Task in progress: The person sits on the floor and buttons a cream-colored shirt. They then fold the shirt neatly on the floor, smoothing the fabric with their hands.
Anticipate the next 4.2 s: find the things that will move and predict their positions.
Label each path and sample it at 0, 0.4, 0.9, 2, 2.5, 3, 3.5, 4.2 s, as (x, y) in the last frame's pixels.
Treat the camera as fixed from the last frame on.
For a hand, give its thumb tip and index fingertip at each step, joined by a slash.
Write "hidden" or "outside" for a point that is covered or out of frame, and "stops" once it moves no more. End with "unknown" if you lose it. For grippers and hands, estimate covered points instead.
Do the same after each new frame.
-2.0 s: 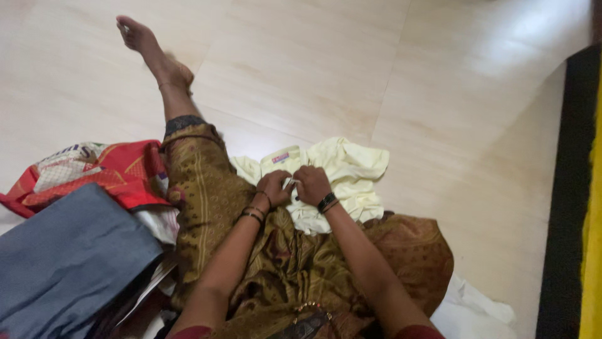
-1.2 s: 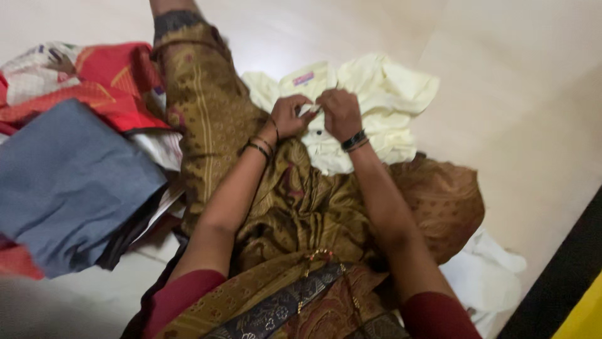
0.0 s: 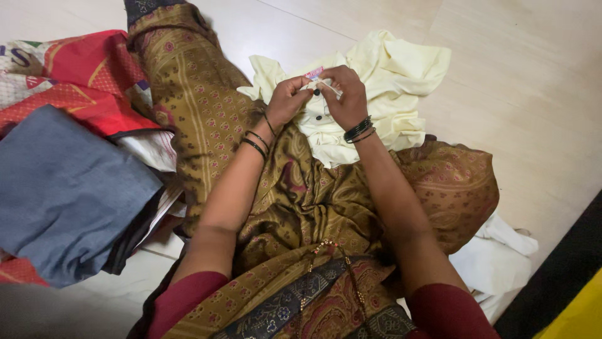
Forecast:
cream-colored shirt: (357, 99) (358, 98) (349, 93) (351, 80) (336, 98) (348, 106) (324, 122) outside
left hand: (313, 92)/(317, 91) (308, 92)/(311, 92) (313, 92)/(301, 89) (365, 33)/outside (340, 70)/(324, 59) (290, 64)/(283, 77) (241, 17)/(239, 13) outside
right hand: (320, 86)/(323, 77) (314, 96)/(316, 75) (312, 93)/(308, 66) (423, 100)/(443, 84) (393, 120)/(412, 99) (411, 104)/(414, 101) (422, 143)/(421, 131) outside

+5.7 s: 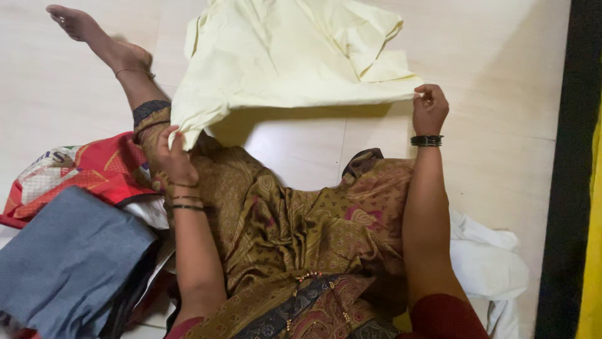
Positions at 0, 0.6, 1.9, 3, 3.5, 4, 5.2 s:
cream-colored shirt: (287, 61) (295, 18) (307, 81) (297, 91) (303, 69) (289, 68) (298, 79)
left hand: (182, 136)/(176, 128) outside (307, 121)/(299, 97) (247, 124)/(218, 114) (229, 65)/(226, 81) (176, 49)/(172, 49) (298, 105)/(295, 90)
right hand: (417, 98)/(419, 93) outside (320, 131)/(323, 104) (370, 103)/(392, 95) (332, 105)/(341, 83) (334, 105)/(343, 83) (321, 111)/(324, 89)

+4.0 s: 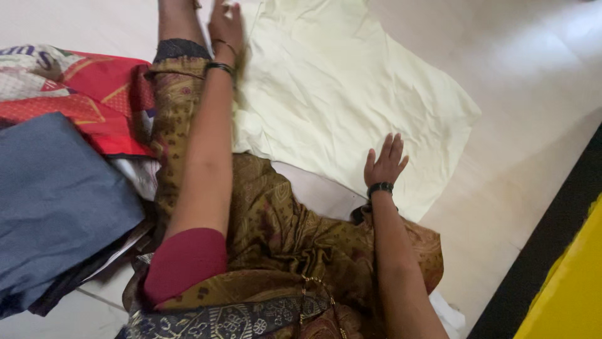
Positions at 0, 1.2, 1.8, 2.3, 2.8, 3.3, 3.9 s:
cream-colored shirt: (348, 94) (352, 110) (358, 111) (357, 109) (356, 113) (370, 111) (371, 112)
left hand: (235, 4)/(229, 0) (340, 138)/(344, 121) (290, 113)/(279, 81) (322, 130)/(323, 102) (317, 128)/(319, 101) (295, 106)/(290, 73) (290, 103)/(264, 75)
right hand: (371, 151)/(390, 135) (356, 150)/(370, 131) (419, 167)/(440, 161) (362, 142)/(385, 124) (373, 154)/(393, 136) (433, 171)/(456, 163) (448, 163)/(471, 169)

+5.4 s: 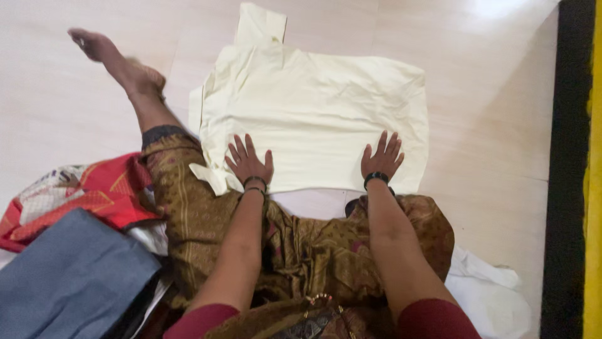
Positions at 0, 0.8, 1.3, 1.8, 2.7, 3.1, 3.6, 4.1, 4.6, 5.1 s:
cream-colored shirt: (312, 121) (307, 126) (307, 126) (308, 128) (303, 117) (309, 129) (302, 127) (308, 137) (295, 127) (307, 137)
left hand: (270, 154)/(245, 135) (285, 163)/(275, 142) (286, 165)/(277, 144) (269, 157)/(247, 142) (285, 146)/(268, 121) (239, 149)/(213, 134) (310, 151)/(305, 128) (245, 160)/(224, 142) (302, 164)/(295, 143) (263, 166)/(248, 149)
right hand: (367, 147)/(386, 131) (327, 151)/(340, 131) (293, 169)/(296, 147) (349, 152)/(362, 136) (337, 140)/(346, 120) (394, 142)/(414, 132) (308, 153)/(310, 131) (385, 151)/(401, 137) (300, 162)/(305, 141) (383, 157)/(400, 141)

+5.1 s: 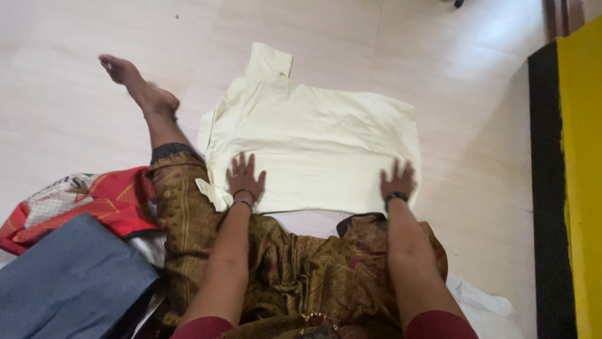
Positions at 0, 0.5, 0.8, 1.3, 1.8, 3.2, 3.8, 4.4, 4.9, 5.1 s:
cream-colored shirt: (309, 146) (308, 138) (307, 135) (308, 140) (302, 136) (308, 135) (293, 139) (307, 136) (312, 135) (307, 135)
left hand: (264, 171)/(251, 154) (307, 171)/(303, 149) (301, 165)/(297, 144) (248, 161)/(227, 144) (306, 181)/(301, 159) (281, 169)/(268, 148) (270, 163)/(254, 141) (281, 180)/(260, 152) stops
right hand: (380, 169)/(397, 155) (315, 164)/(319, 143) (334, 158)/(343, 137) (391, 159)/(414, 155) (310, 175)/(317, 155) (358, 169)/(371, 155) (304, 171)/(312, 151) (393, 164)/(414, 168) (305, 176)/(305, 156) (343, 151)/(355, 132)

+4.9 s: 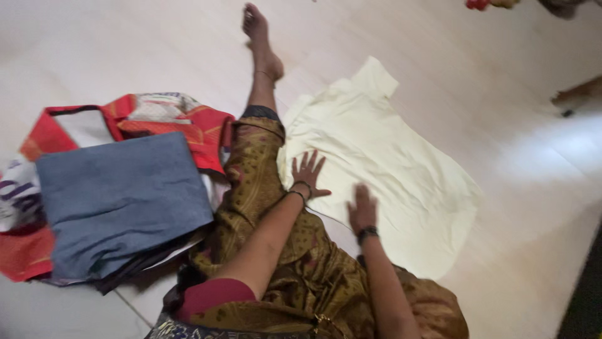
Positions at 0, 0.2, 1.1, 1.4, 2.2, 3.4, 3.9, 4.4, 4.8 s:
cream-colored shirt: (376, 169) (372, 167) (376, 168) (372, 166) (372, 165) (373, 180) (375, 187) (377, 181) (372, 184)
left hand: (329, 196)/(323, 157) (326, 194)/(320, 156) (325, 194)/(320, 154) (323, 194)/(319, 153) (359, 195)/(362, 170) (355, 206)/(360, 184) (325, 188)/(312, 162) (342, 223)/(339, 196) (316, 218)/(309, 187)
right hand: (349, 202)/(359, 184) (397, 199)/(417, 188) (369, 193)/(382, 177) (427, 220)/(450, 218) (382, 204)/(399, 191) (362, 212)/(375, 197) (434, 251)/(459, 250) (391, 232)/(404, 216) (409, 248)/(436, 240)

